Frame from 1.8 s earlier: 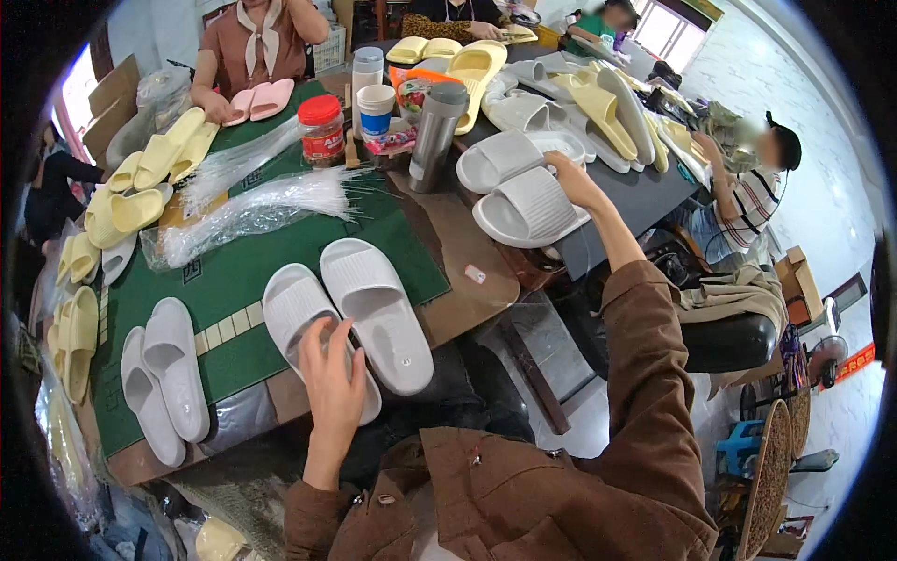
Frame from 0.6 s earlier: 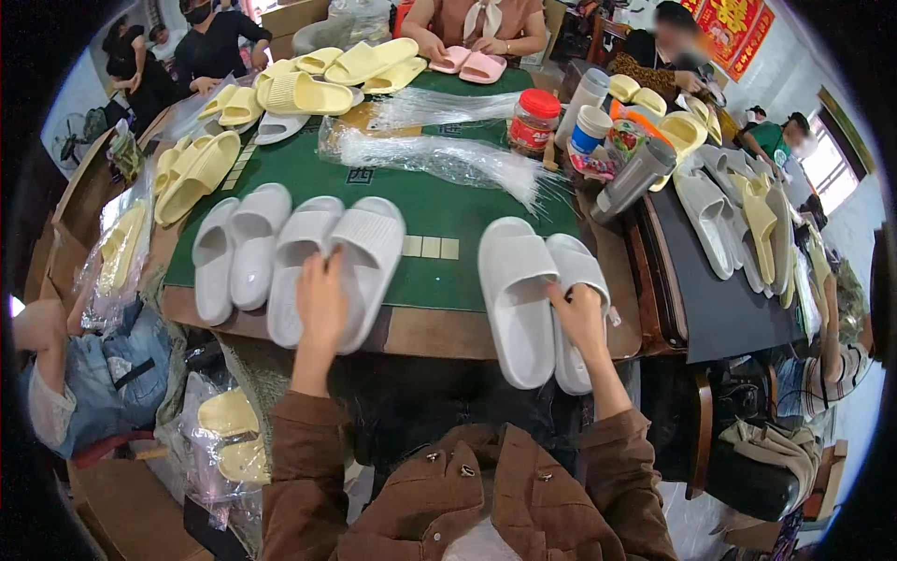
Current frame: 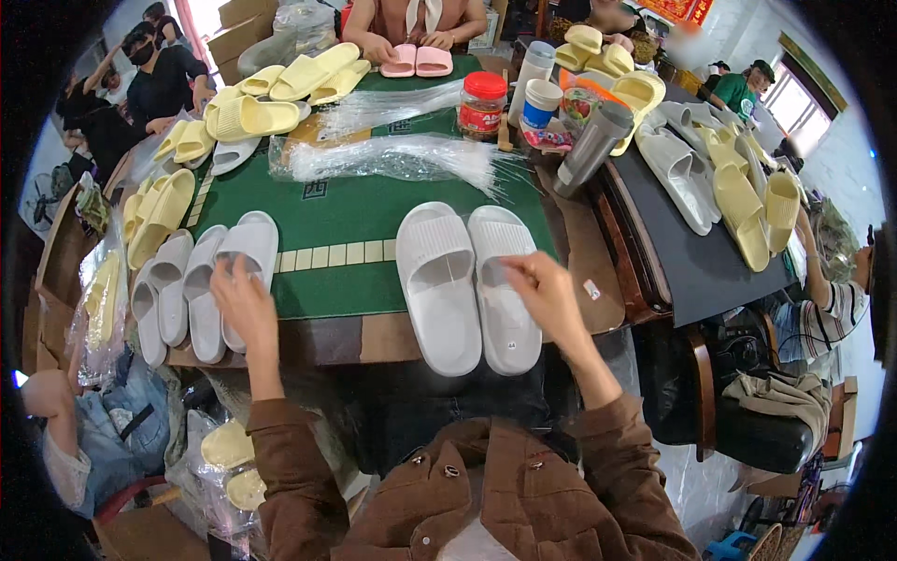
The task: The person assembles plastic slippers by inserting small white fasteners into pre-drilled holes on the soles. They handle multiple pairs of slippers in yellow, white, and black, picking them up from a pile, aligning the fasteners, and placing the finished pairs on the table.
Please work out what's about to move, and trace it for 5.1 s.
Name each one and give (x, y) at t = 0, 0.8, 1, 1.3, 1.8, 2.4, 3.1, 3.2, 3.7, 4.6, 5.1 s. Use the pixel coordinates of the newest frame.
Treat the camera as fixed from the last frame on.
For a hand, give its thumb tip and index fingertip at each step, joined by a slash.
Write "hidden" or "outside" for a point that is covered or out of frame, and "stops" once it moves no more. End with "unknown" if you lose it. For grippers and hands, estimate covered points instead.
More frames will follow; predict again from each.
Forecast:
thin white plastic fastener: hidden (490, 189) (486, 194) (461, 207) (478, 213) (466, 208) stops
left hand: (251, 277)/(243, 257) (461, 205)/(454, 197) (458, 210)/(459, 208) (455, 212)/(451, 210) (458, 214)/(461, 217) (455, 202)/(460, 204) (454, 202)/(456, 205) (453, 192)/(452, 194) (465, 206)/(465, 204) (468, 213)/(466, 212) (468, 212)/(466, 212)
right hand: (507, 274)/(506, 263) (502, 183)/(501, 184) (500, 191)/(498, 190) (465, 212)/(461, 210) (505, 205)/(500, 206) (477, 206)/(476, 202) (476, 207)/(478, 203) (481, 202)/(482, 202) (480, 204)/(481, 196) (479, 205)/(482, 202) (478, 206)/(480, 205)

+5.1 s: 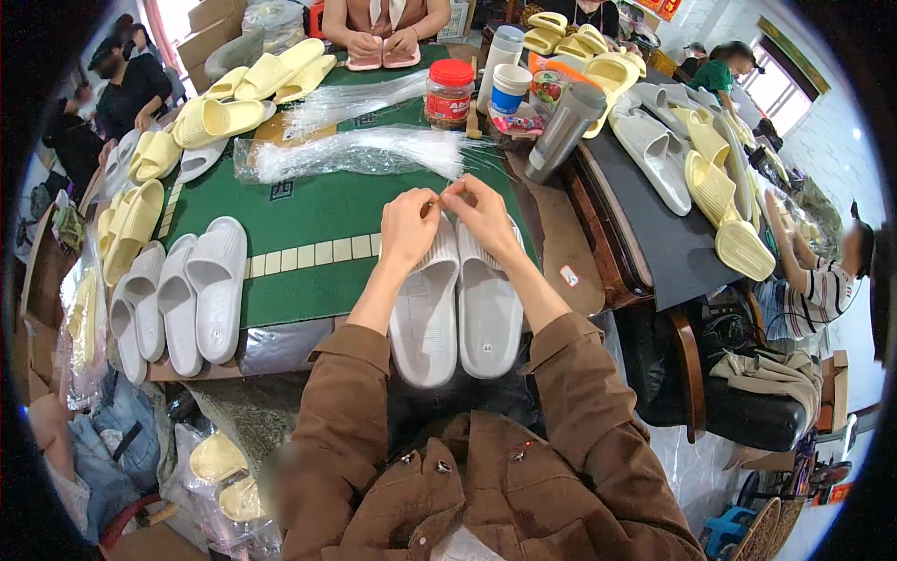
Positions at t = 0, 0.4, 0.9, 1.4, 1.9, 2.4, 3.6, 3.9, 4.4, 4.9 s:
thin white plastic fastener: (439, 196) (433, 193) (439, 196) (431, 190) (445, 198) (443, 199) (432, 194) (429, 198) (417, 199) (440, 205)
left hand: (436, 203)/(435, 204) (429, 197)/(429, 199) (431, 200)/(430, 203) (429, 199)/(428, 202) (439, 209)/(441, 210) (438, 210)/(439, 209) (429, 199)/(429, 201) (414, 192)/(418, 197) (400, 192)/(401, 194) (411, 208)/(409, 191)
right hand: (446, 197)/(449, 195) (446, 197)/(445, 193) (444, 202)/(448, 199) (441, 198)/(444, 189) (450, 191)/(452, 190) (447, 194)/(453, 193) (443, 197)/(445, 195) (438, 205)/(442, 202) (430, 216)/(433, 211) (482, 276)/(484, 235)

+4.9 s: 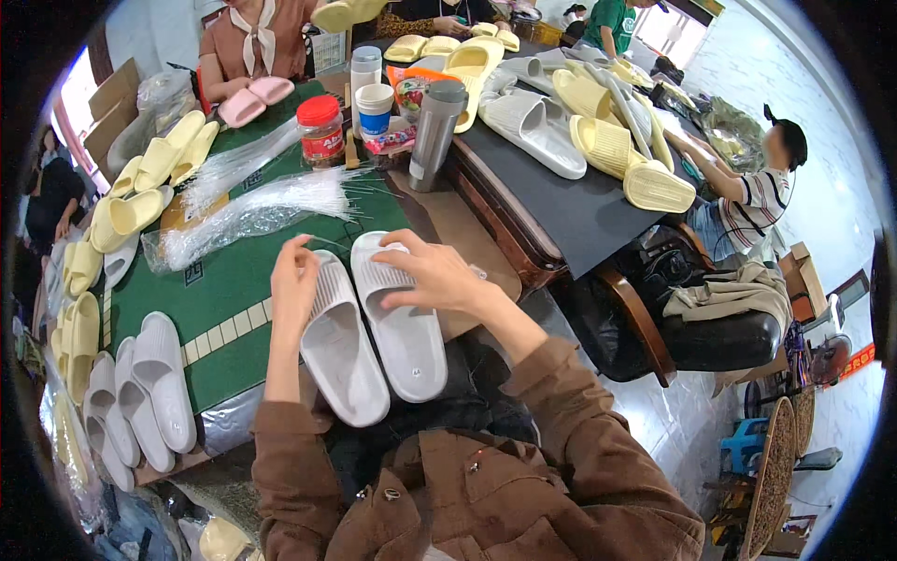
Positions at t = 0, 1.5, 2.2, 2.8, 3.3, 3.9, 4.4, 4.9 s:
pair of light gray slippers: (367, 327) (335, 329) (186, 356) (177, 363) stops
pale yellow slipper: (659, 188) (655, 189) (666, 211) (587, 237) (381, 290) (301, 302) (341, 329) (310, 333)
pale yellow slipper: (608, 147) (608, 147) (608, 147) (600, 184) (334, 314) (376, 357) (428, 277) (385, 294)
left hand: (307, 255)/(302, 239) (340, 350)/(330, 316) (180, 371)/(174, 346) (192, 385)/(180, 364) (321, 339)/(350, 313) (344, 350)/(310, 310) (404, 348)/(396, 308) (286, 329)/(271, 290)
right hand: (388, 301)/(379, 261) (660, 204)/(671, 174) (676, 231)/(684, 209) (614, 212)/(603, 207) (395, 230)/(381, 244) (388, 277)/(372, 270) (459, 271)/(451, 267) (415, 286)/(418, 254)

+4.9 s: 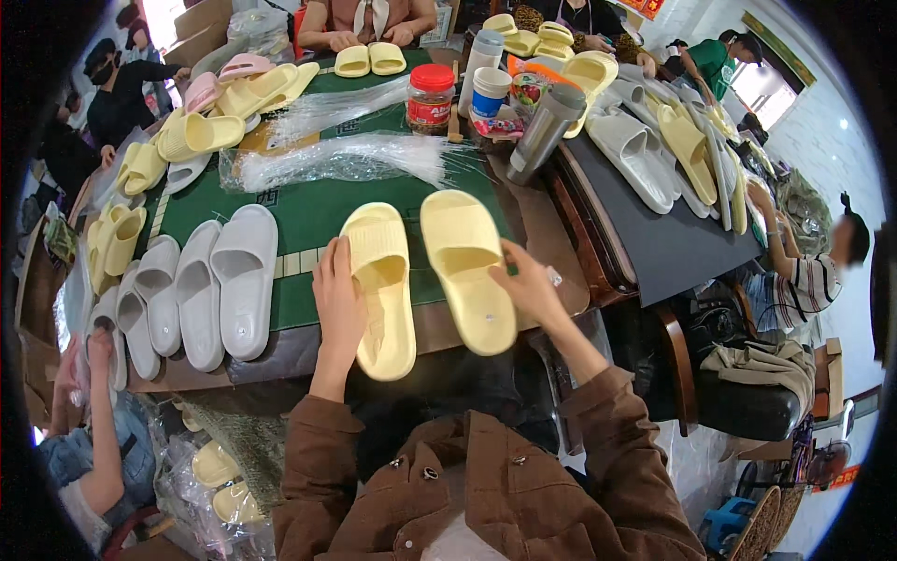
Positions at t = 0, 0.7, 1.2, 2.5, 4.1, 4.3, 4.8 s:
thin white plastic fastener: hidden hidden hidden hidden (395, 213) (397, 210) (412, 185)
left hand: (352, 279)/(349, 236) (380, 289)/(369, 251) (482, 341)/(492, 331) (445, 303)/(406, 264) (448, 285)/(416, 265) stops
right hand: (493, 272)/(502, 242) (520, 253)/(521, 218) (552, 244)/(565, 183) (454, 287)/(450, 261) (394, 216)/(413, 214) (395, 209)/(409, 211) (408, 180)/(409, 193)

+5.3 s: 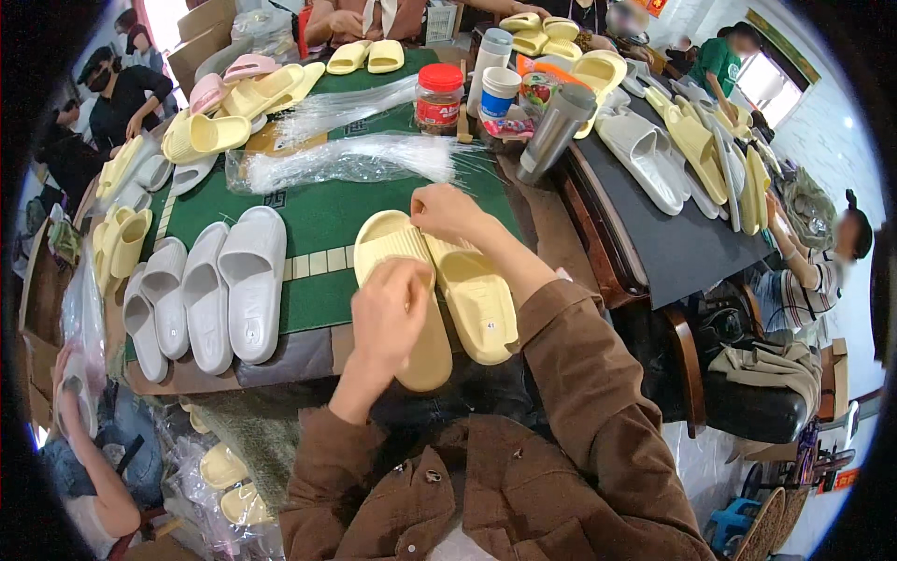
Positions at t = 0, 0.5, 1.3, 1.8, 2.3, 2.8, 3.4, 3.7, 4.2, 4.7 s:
pale yellow slipper: (401, 288) (401, 288) (401, 288) (401, 288) (401, 288) (401, 288) (402, 306) (401, 307) (381, 316) (367, 309)
thin white plastic fastener: (413, 213) (408, 197) (418, 197) (425, 198) (421, 201) (431, 194) (455, 190) (481, 185) (428, 201) hidden
left hand: (415, 286)/(418, 269) (404, 215)/(393, 205) (411, 196)/(412, 198) (416, 205)/(416, 215) (419, 208)/(415, 211) (418, 209)/(417, 214) (418, 209)/(420, 209) (418, 210)/(422, 210) (416, 208)/(421, 204) (437, 314)/(424, 282)
right hand: (415, 218)/(420, 212) (422, 199)/(424, 198) (429, 190)/(417, 188) (448, 175)/(437, 171) (430, 196)/(422, 195) (449, 177)/(439, 174) (516, 161)/(509, 159) (629, 151)/(623, 144) (572, 243)/(567, 233) (504, 282)/(510, 249)

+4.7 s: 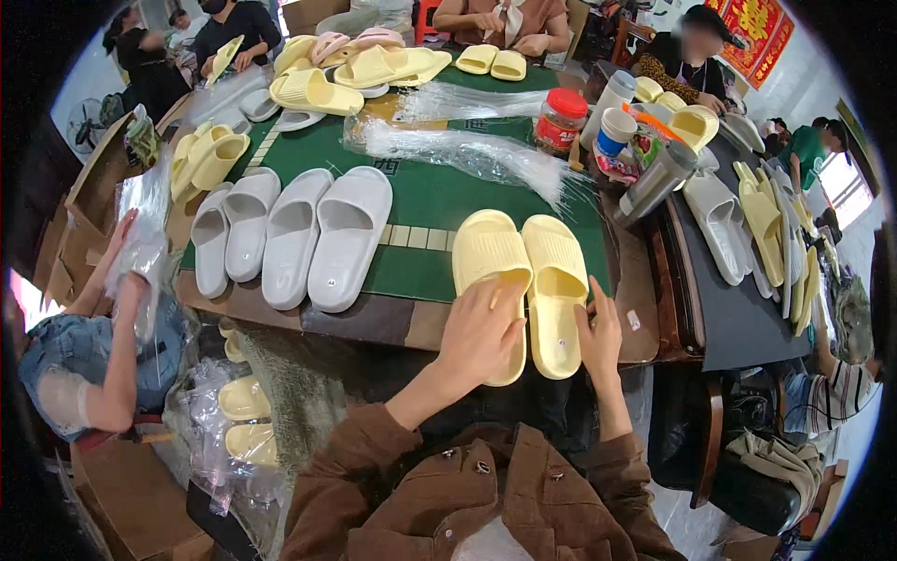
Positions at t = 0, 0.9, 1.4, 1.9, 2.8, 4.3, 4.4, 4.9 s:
pale yellow slipper: (491, 288) (365, 256) (323, 251) (323, 252) (328, 251) (348, 247) stops
pale yellow slipper: (555, 296) (430, 275) (380, 267) (379, 267) (386, 267) (407, 263) stops
pair of light gray slippers: (720, 226) (720, 226) (716, 224) (712, 225) (633, 315) (522, 296) (522, 298) (554, 305)
left hand: (521, 318)/(519, 285) (390, 265)/(379, 246) (340, 258)/(322, 235) (338, 268)/(319, 246) (346, 257)/(331, 244) (515, 262)/(505, 233) (522, 247)/(512, 223) (588, 252)/(604, 214)
right hand: (579, 309)/(592, 280) (674, 302)/(668, 290) (723, 244)/(733, 239) (716, 219)/(717, 213) (655, 315)/(661, 315) (552, 228)/(559, 223) (533, 225)/(549, 218) (530, 216)/(534, 214)

